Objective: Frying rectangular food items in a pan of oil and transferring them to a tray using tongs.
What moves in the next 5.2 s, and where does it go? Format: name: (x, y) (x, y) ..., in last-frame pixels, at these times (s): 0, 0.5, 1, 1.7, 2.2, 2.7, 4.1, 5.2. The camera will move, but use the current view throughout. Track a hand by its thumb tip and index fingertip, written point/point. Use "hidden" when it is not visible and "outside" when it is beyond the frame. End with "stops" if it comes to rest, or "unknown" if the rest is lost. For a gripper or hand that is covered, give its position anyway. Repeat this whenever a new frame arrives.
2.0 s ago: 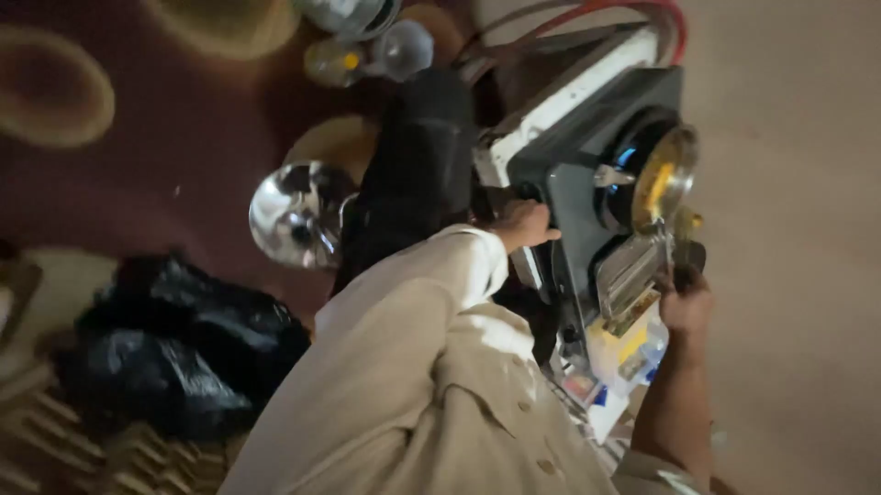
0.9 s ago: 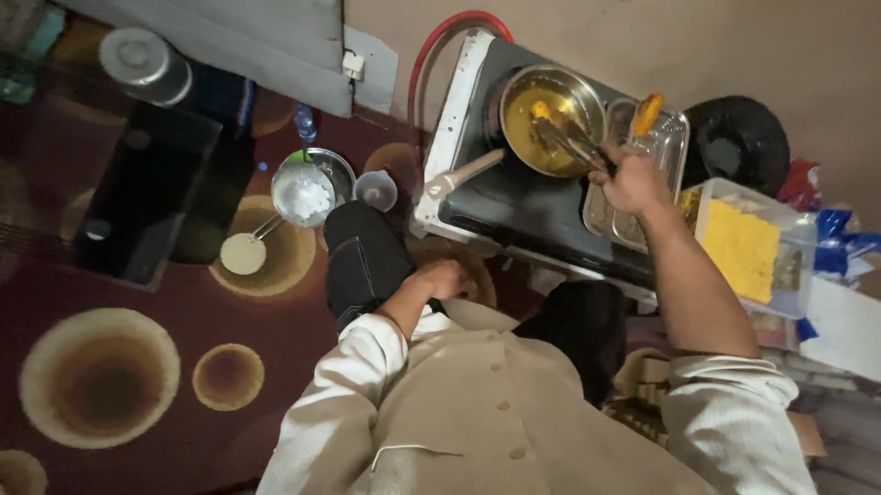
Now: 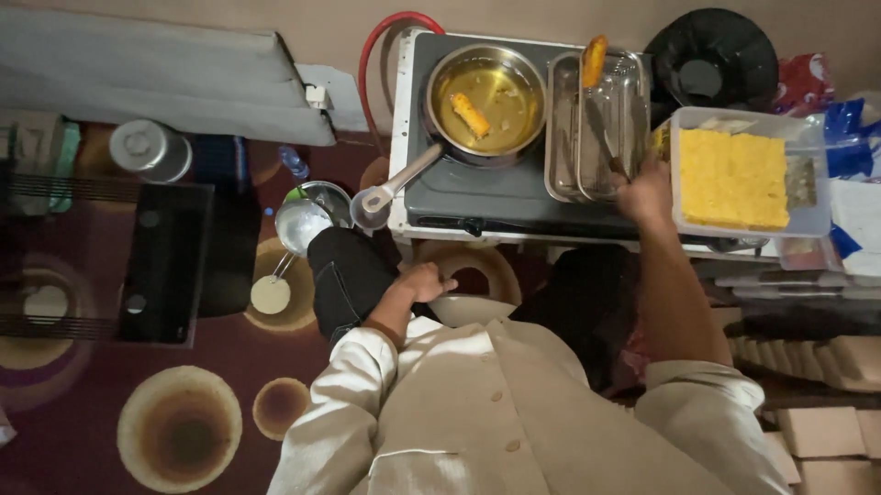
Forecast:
right hand: (608, 178)/(651, 152) (602, 181)/(633, 162) (504, 293)/(500, 281) (493, 290)/(493, 275) stops

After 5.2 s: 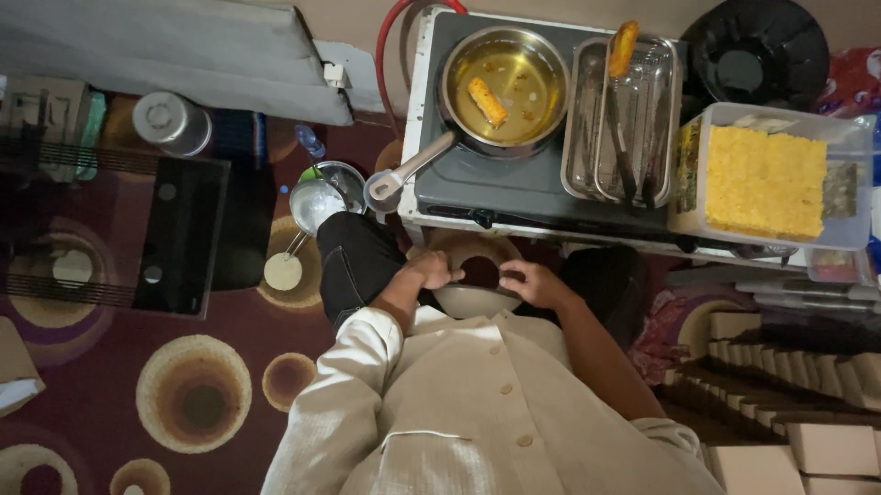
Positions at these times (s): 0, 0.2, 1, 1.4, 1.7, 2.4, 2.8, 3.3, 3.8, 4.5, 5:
right hand: (501, 282)/(500, 268) (500, 282)/(500, 268) (500, 281)/(501, 269) (499, 282)/(501, 268) (499, 281)/(500, 267) (498, 282)/(499, 268) (498, 281)/(499, 267) (499, 280)/(499, 267) (498, 280)/(499, 266) (501, 278)/(498, 264) (627, 177)/(647, 181)

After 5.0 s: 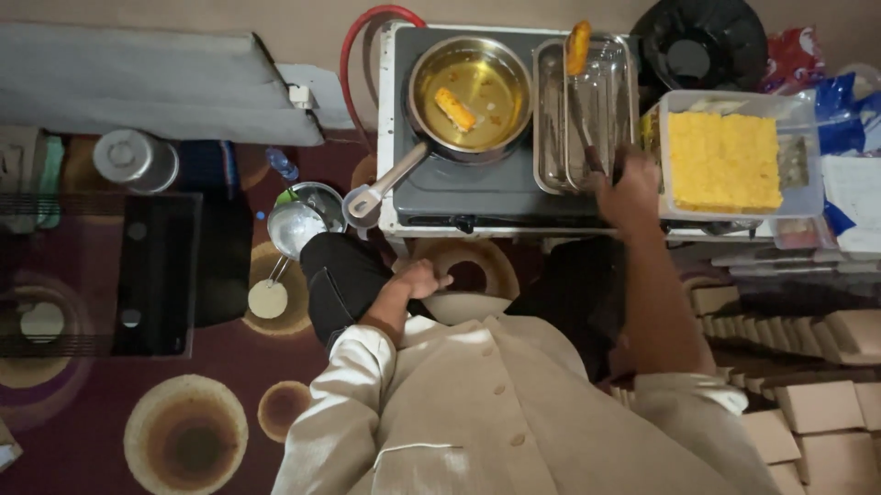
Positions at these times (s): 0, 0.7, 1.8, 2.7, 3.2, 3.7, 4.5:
metal tongs with black grips: (600, 133) (589, 113) (502, 116) (517, 113) (569, 93) (606, 139) (603, 133)
rectangular breaded food piece: (454, 109) (454, 109) (470, 102) (480, 91) stops
right hand: (599, 173)/(619, 174) (573, 167)/(606, 135) (519, 147)/(536, 135) (531, 147)/(542, 139) (564, 130)/(571, 131) (603, 174)/(627, 170) (601, 175)/(644, 148)

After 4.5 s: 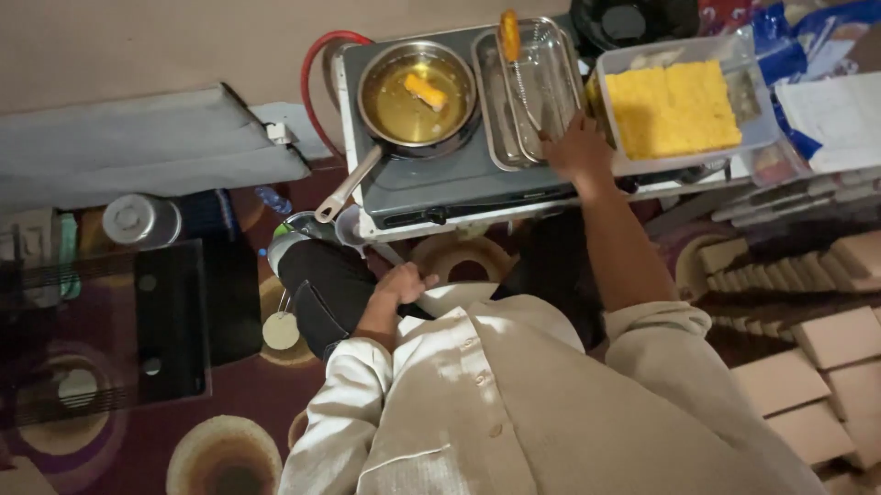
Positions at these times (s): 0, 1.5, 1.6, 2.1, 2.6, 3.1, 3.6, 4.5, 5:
right hand: (542, 142)/(581, 110) (461, 268)/(460, 260) stops

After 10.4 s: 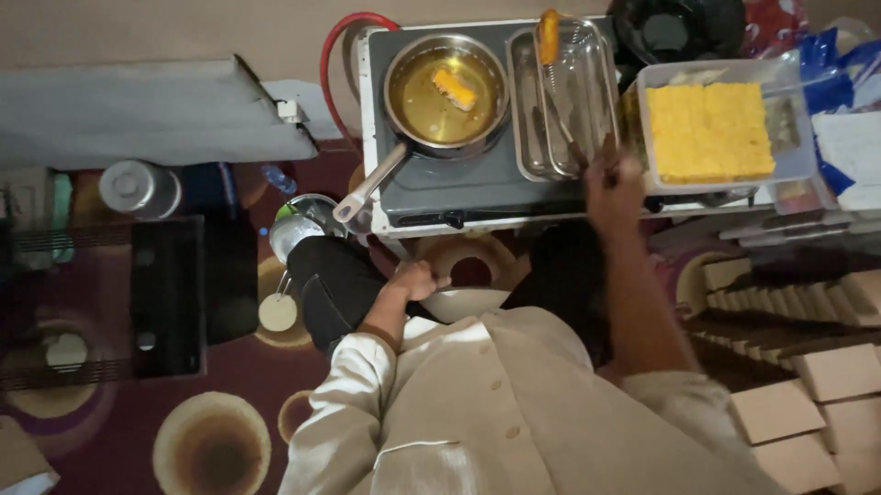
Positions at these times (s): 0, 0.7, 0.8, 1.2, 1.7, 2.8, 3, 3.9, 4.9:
metal tongs with black grips: (581, 127) (597, 103) (584, 116) (493, 112) (467, 119) (488, 112) stops
right hand: (597, 163)/(607, 164) (598, 151)/(633, 123) (586, 160)/(598, 140) (512, 143)/(532, 129) (493, 144)/(508, 121) (505, 140)/(520, 116) (509, 136)/(523, 113) stops

